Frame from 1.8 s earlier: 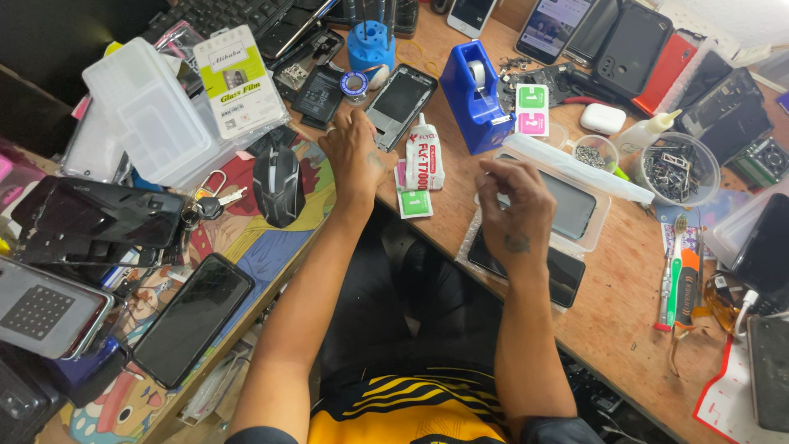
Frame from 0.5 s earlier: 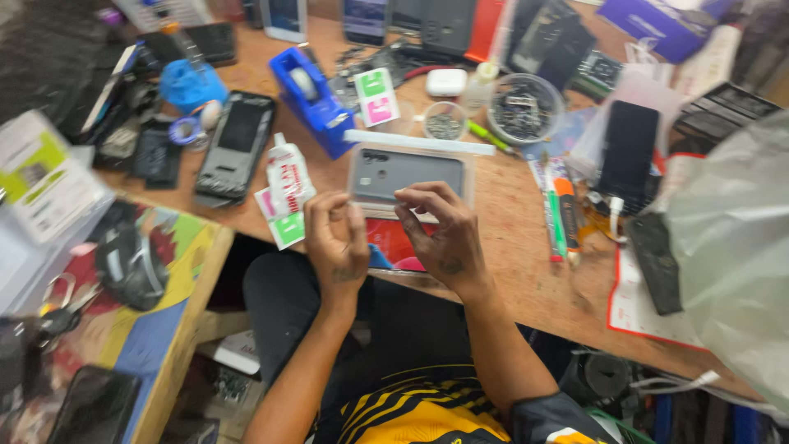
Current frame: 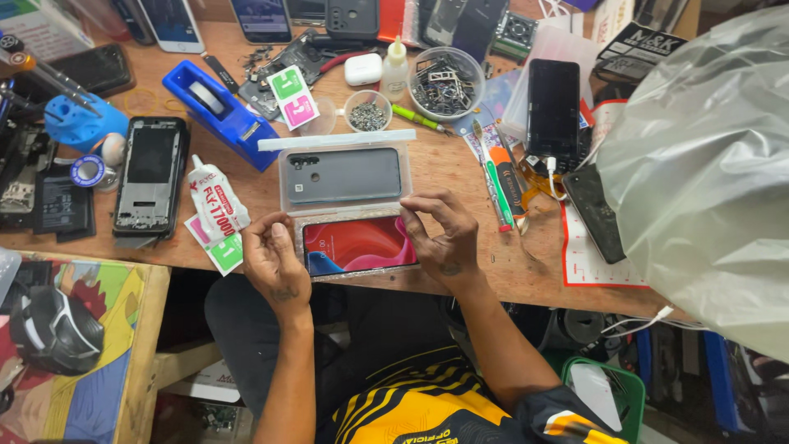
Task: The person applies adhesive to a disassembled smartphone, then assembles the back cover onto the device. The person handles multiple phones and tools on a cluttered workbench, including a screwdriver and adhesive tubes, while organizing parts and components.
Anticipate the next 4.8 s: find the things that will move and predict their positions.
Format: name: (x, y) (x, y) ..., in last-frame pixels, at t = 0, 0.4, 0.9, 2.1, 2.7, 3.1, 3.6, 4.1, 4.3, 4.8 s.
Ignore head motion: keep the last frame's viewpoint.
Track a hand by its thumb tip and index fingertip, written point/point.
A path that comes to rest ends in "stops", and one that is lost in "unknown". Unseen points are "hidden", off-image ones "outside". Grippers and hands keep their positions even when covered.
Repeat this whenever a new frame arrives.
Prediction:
orange and black utility knife: (507, 179) (507, 179) (505, 167) (467, 179) (486, 172) stops
green and white toothbrush: (492, 176) (492, 176) (493, 166) (467, 139) stops
small red-capped screwdriver: (497, 207) (497, 207) hidden (465, 210) (481, 188) stops
left hand: (277, 225)/(279, 217) (279, 225)/(283, 218) (281, 223)/(282, 217) (281, 218)/(284, 213) (278, 217)/(280, 210) (277, 211)/(280, 203) (269, 189)/(273, 189) (403, 223)/(404, 214) (510, 241)/(504, 222) (491, 221)/(489, 201)
right hand: (403, 209)/(404, 200) (401, 207)/(403, 197) (490, 196)/(509, 173) (480, 195)/(506, 170) (456, 228)/(482, 199) (478, 226)/(485, 217) (471, 220)/(479, 211) (494, 217)/(506, 205) (512, 217)/(528, 200) (501, 210)/(514, 191)

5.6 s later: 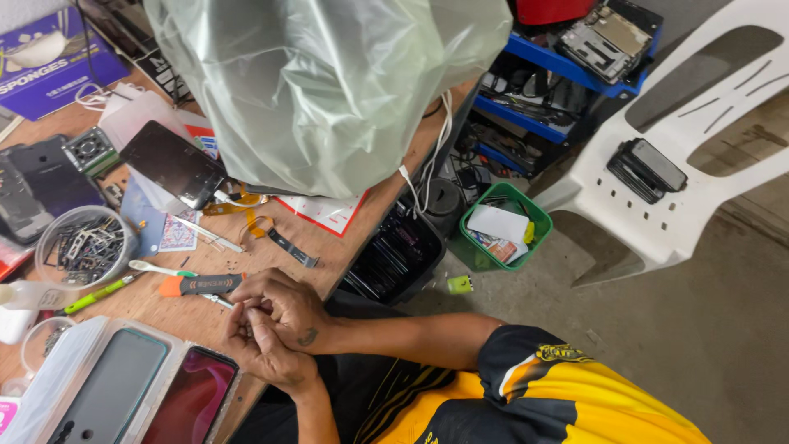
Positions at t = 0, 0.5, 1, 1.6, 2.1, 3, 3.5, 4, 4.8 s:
left hand: (254, 323)/(243, 307) (258, 330)/(239, 310) (288, 351)/(260, 332) outside outside outside outside outside outside
right hand: (250, 311)/(239, 295) (248, 315)/(238, 301) (271, 332)/(267, 312) (221, 427)/(204, 405) outside outside outside outside outside

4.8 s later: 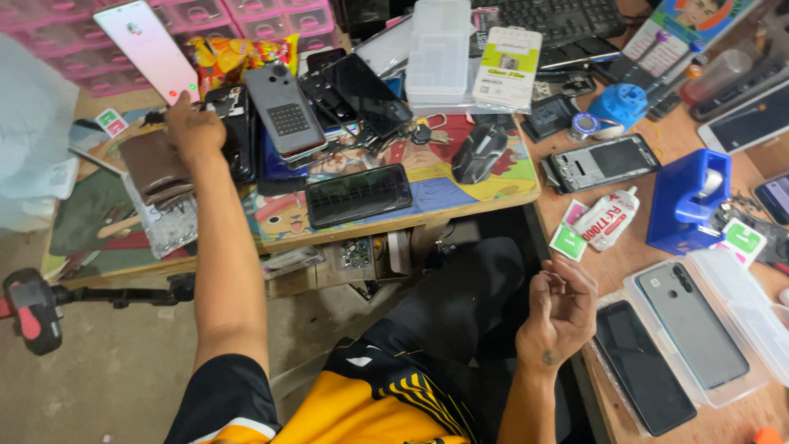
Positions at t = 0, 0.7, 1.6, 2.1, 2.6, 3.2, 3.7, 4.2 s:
large smartphone with call screen: (148, 52) (139, 54) (131, 24) hidden hidden outside outside outside
left hand: (204, 104)/(179, 83) (203, 105)/(183, 88) (158, 37)/(86, 45) unknown
right hand: (540, 277)/(558, 264) (523, 271)/(543, 258) (549, 286)/(569, 275) (600, 312)/(624, 303) (641, 323)/(675, 319) (718, 384)/(763, 385) (736, 383)/(777, 386) (732, 381)/(770, 381)

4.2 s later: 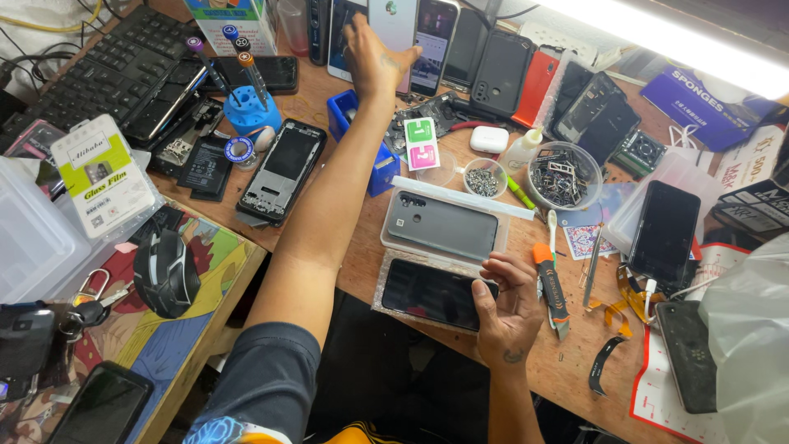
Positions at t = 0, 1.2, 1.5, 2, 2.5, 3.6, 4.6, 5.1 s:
large smartphone with call screen: (392, 27) (382, 72) stops
left hand: (418, 50)/(365, 21) (393, 148)/(394, 137) (371, 194)/(370, 190) (441, 322)/(441, 310) (449, 339)/(447, 331) (391, 274)/(390, 257) (397, 275)/(395, 255) (400, 275)/(396, 254)
right hand: (478, 284)/(492, 263) (509, 312)/(521, 299) (507, 314)/(518, 302) (479, 308)/(492, 296) (477, 309)/(488, 300) (481, 308)/(500, 294) stops

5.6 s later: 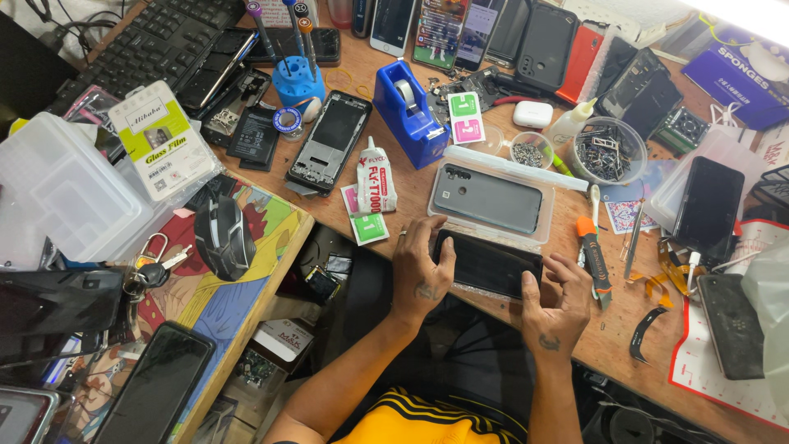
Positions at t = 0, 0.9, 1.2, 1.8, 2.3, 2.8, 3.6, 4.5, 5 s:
silver-edged phone body: (218, 67) (218, 67) (218, 67) (218, 67) (218, 67) (218, 67) (218, 67) (218, 67) (228, 33)
left hand: (448, 240)/(444, 219) (450, 241)/(444, 219) (444, 239)/(443, 219) (435, 249)/(437, 230) (440, 250)/(437, 227) (439, 254)/(432, 225) (437, 258)/(430, 225) (264, 100)/(254, 90) (206, 60)/(205, 55)
right hand: (525, 275)/(547, 258) (526, 275)/(547, 260) (532, 275)/(549, 260) (538, 276)/(552, 264) (526, 275)/(545, 260) (530, 274)/(550, 260) (517, 266)/(536, 253) (348, 237)/(355, 213) (365, 247)/(368, 222)

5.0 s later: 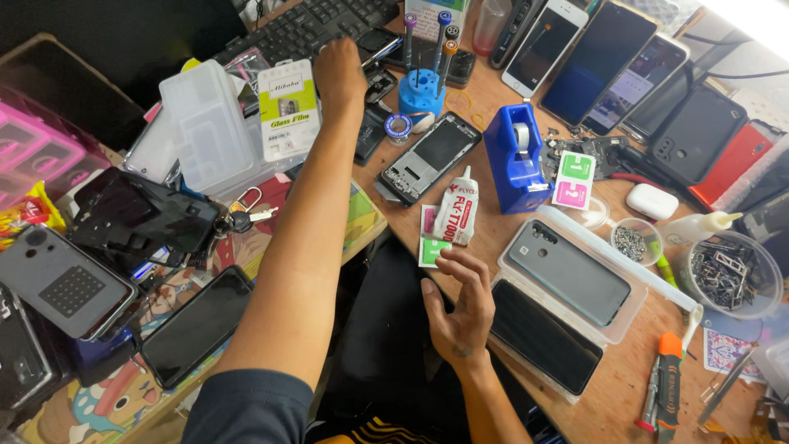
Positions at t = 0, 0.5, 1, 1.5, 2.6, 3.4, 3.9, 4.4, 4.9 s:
silver-edged phone body: (376, 46) (357, 21) (354, 23) (367, 48) (344, 78) stops
stack of black phone screens: (150, 220) (150, 220) (150, 220) (150, 220) (150, 220) (150, 220) (159, 228) (111, 238) (106, 245)
left hand: (350, 63)/(351, 59) (331, 46)/(327, 34) (327, 43)/(326, 37) (344, 57)/(342, 45) (433, 197)/(432, 192) (271, 284)/(269, 285) (178, 298)/(142, 281) (117, 315)/(73, 306) (103, 322)/(39, 326)
right hand: (427, 282)/(440, 261) (435, 277)/(448, 257) (434, 278)/(449, 257) (433, 278)/(447, 258) (436, 265)/(453, 242) (297, 277)/(299, 250) (191, 276)/(182, 230) (143, 323)/(109, 288) (205, 246)/(196, 238)

